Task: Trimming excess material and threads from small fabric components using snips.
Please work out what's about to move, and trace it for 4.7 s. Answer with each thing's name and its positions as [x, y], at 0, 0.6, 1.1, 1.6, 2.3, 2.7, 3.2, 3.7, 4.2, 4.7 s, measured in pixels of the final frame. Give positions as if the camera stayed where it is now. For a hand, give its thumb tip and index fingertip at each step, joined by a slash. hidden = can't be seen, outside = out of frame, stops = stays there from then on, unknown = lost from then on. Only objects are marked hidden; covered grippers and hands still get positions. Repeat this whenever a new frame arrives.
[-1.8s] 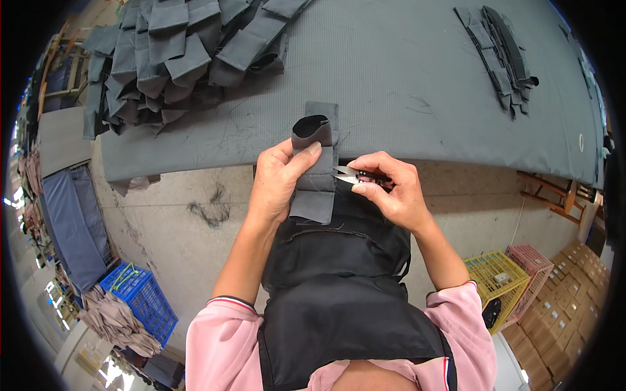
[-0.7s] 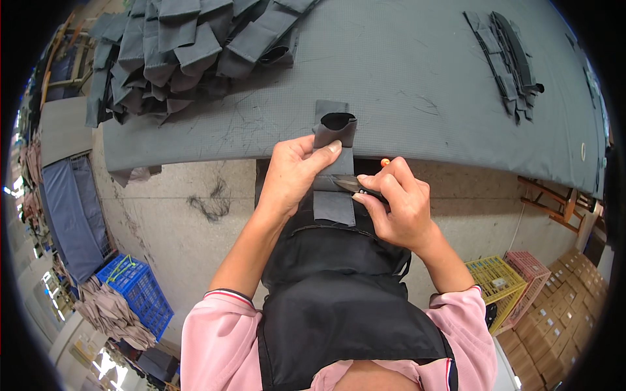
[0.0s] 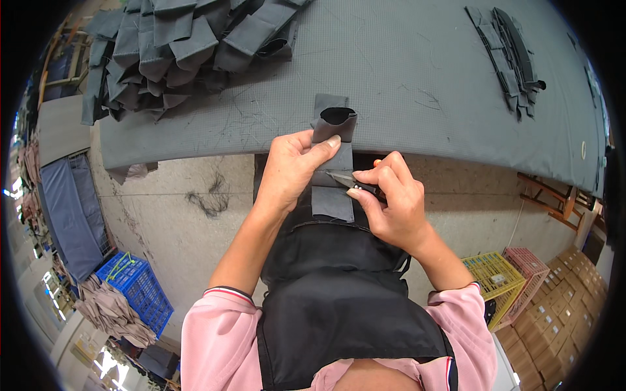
black thread snips with orange cord: [356, 184] [358, 184] [422, 169] [516, 75] [500, 81] [378, 137] [381, 120] [385, 151] [359, 165] [365, 167]
gray looped fabric strip: [334, 159] [330, 159] [325, 119] outside outside stops
gray looped fabric strip with black backing: [515, 48] [515, 48] [515, 48] [518, 45] [479, 29] [349, 95] [342, 126] [327, 171] [328, 182] [330, 192]
left hand: [336, 141]/[342, 138] [333, 139]/[339, 139] [279, 93]/[308, 99] [194, 32]/[210, 31] [434, 94]/[415, 43] [359, 122]/[355, 93] [320, 127]/[328, 109] [308, 120]/[310, 155] [319, 123]/[314, 162] [320, 128]/[322, 167]
right hand: [352, 190]/[362, 177] [358, 190]/[364, 177] [410, 158]/[407, 150] [509, 63]/[515, 65] [472, 73]/[503, 54] [358, 143]/[364, 118] [376, 130]/[363, 104] [365, 158]/[384, 128] [361, 176]/[360, 150] [365, 175]/[361, 155]

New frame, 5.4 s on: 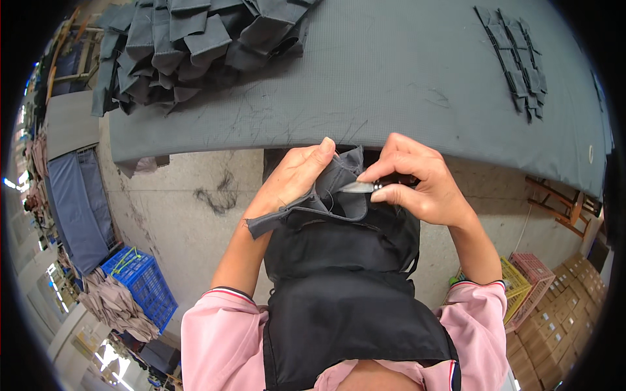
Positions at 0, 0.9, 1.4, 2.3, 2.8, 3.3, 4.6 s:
black thread snips with orange cord: [374, 186] hidden hidden hidden [386, 216] [450, 213] hidden
gray looped fabric strip with black backing: [325, 198] [323, 221] [321, 228] [324, 231] [332, 224] [344, 206] [321, 233]
left hand: [330, 135]/[338, 171] [350, 163]/[350, 196] [358, 187]/[355, 211] [362, 200]/[358, 215] [361, 174]/[359, 206] [349, 155]/[346, 184] [364, 183]/[356, 216]
right hand: [376, 197]/[366, 178] [365, 203]/[372, 199] [365, 216]/[364, 214] [367, 222]/[367, 217] [374, 217]/[364, 193] [420, 239]/[429, 236] [370, 227]/[380, 222]

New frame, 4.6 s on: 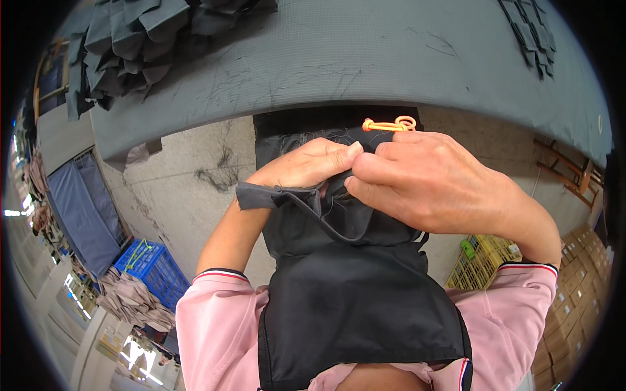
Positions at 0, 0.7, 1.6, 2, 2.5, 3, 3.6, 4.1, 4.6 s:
black thread snips with orange cord: hidden hidden [351, 180] [402, 168] [377, 151] [359, 141] [366, 139] [373, 126] [363, 172]
gray looped fabric strip with black backing: [318, 203] [317, 203] [321, 200] [373, 115] [331, 96] [332, 93] [343, 93] [323, 96] [322, 99]
left hand: [363, 142]/[358, 181] [359, 144]/[360, 181] [360, 142]/[360, 178] [354, 152]/[343, 100] [342, 139]/[311, 101] [341, 138]/[307, 98] [343, 140]/[318, 100] [300, 101]/[341, 98] [295, 86]/[344, 85]
right hand: [373, 194]/[385, 187] [366, 193]/[367, 185] [383, 189]/[362, 170] [396, 161]/[388, 147] [376, 159]/[382, 133] [380, 154]/[372, 134] [390, 151]/[383, 134] [349, 135]/[360, 104] [362, 179]/[369, 158]

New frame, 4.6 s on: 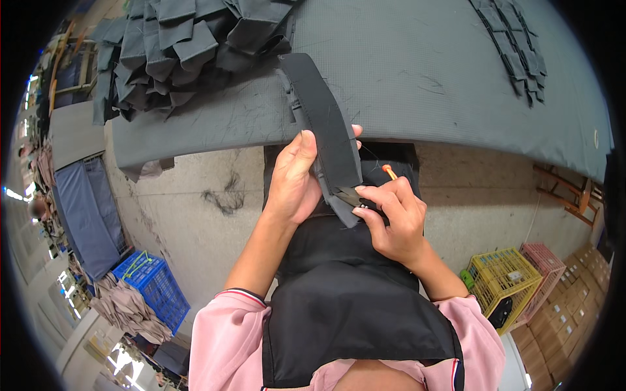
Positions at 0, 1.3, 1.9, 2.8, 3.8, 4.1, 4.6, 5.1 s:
black thread snips with orange cord: [358, 200] [361, 194] [371, 172] [335, 187] [338, 188] [339, 187] [366, 182] [389, 174]
gray looped fabric strip with black backing: [325, 137] [325, 141] [331, 145] [338, 157] [335, 154] [337, 153] [329, 155] [332, 160]
left hand: [302, 126]/[344, 125] [306, 141]/[342, 135] [311, 144]/[336, 138] [326, 162]/[358, 160] [324, 151]/[354, 147] [328, 155]/[355, 148] [306, 149]/[330, 154] [318, 146]/[341, 144]
right hand: [357, 207]/[363, 189] [362, 198]/[368, 186] [374, 176]/[379, 165] [335, 196]/[340, 177] [338, 194]/[345, 180] [339, 191]/[343, 178] [355, 188]/[364, 171] [381, 180]/[392, 155]

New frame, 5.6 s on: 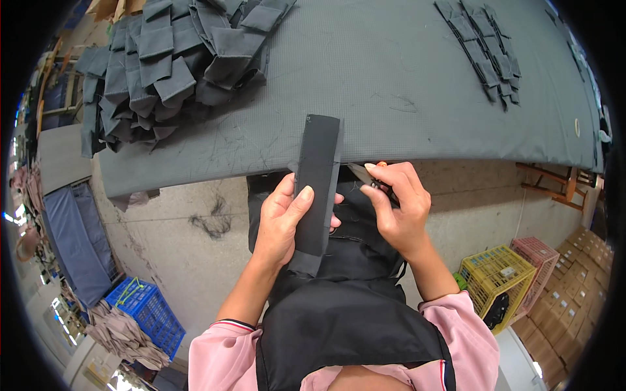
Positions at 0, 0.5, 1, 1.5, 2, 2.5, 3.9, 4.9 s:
black thread snips with orange cord: [373, 181] [369, 185] [343, 179] [367, 159] [369, 171] [360, 171] [376, 184] [351, 142]
gray looped fabric strip with black backing: [317, 191] [317, 192] [322, 195] [331, 194] [322, 215] [321, 216] [327, 203] [320, 195]
left hand: [307, 184]/[322, 177] [321, 199]/[321, 180] [333, 205]/[330, 186] [335, 219]/[332, 195] [318, 186]/[327, 156] [315, 183]/[335, 166] [337, 213]/[347, 188] [326, 186]/[328, 169]
right hand: [364, 184]/[368, 167] [365, 188]/[369, 170] [346, 187]/[349, 168] [362, 170]/[368, 155] [355, 179]/[364, 157] [360, 180]/[363, 157] [376, 192]/[372, 175] [335, 155]/[335, 156]

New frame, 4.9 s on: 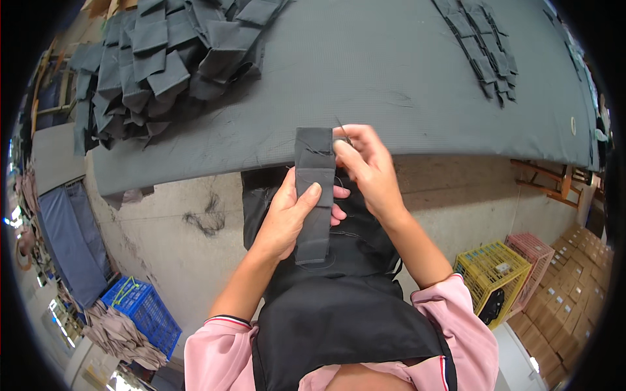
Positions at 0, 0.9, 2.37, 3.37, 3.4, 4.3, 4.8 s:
black thread snips with orange cord: [346, 137] [338, 183] [338, 178] [349, 199] [347, 199] [354, 194] [337, 195]
gray looped fabric strip with black backing: [315, 191] [322, 198] [321, 202] [311, 184] [310, 185] [298, 183] [308, 186]
left hand: [322, 182]/[323, 165] [329, 197]/[316, 162] [332, 203]/[330, 189] [311, 185]/[312, 165] [310, 185]/[311, 164] [294, 178]/[304, 165] [292, 179]/[318, 168]
right hand: [330, 150]/[331, 151] [343, 191]/[345, 176] [333, 191]/[330, 169] [352, 207]/[353, 194] [350, 206]/[350, 193] [351, 200]/[352, 186] [334, 203]/[336, 188]

